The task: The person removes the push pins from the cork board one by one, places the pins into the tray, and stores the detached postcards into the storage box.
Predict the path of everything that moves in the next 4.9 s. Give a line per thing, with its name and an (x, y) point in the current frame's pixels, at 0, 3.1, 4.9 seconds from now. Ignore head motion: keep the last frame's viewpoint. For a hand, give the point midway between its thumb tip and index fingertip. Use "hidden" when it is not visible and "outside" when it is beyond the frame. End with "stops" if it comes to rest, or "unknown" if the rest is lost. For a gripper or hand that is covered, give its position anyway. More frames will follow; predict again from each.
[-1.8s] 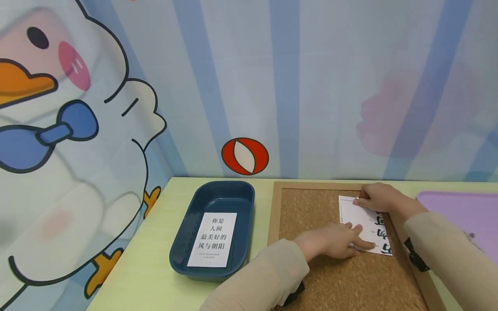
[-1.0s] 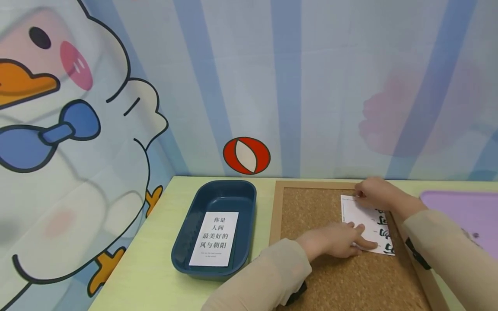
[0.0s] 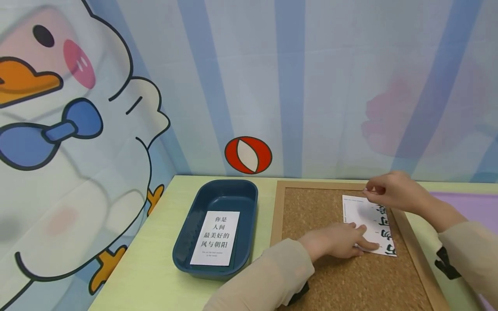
left hand: (362, 243) (361, 243) (320, 233)

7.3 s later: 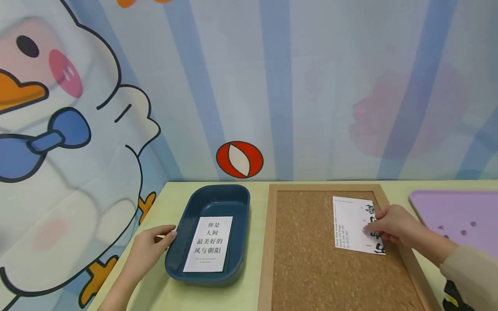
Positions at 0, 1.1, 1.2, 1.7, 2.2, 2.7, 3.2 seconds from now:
white postcard with dark green calligraphy: (357, 225) (353, 224) (355, 225) (350, 221) (339, 216) (321, 207) hidden
right hand: (361, 223) (361, 221) (361, 220) (355, 214) (344, 208) (326, 201) unknown

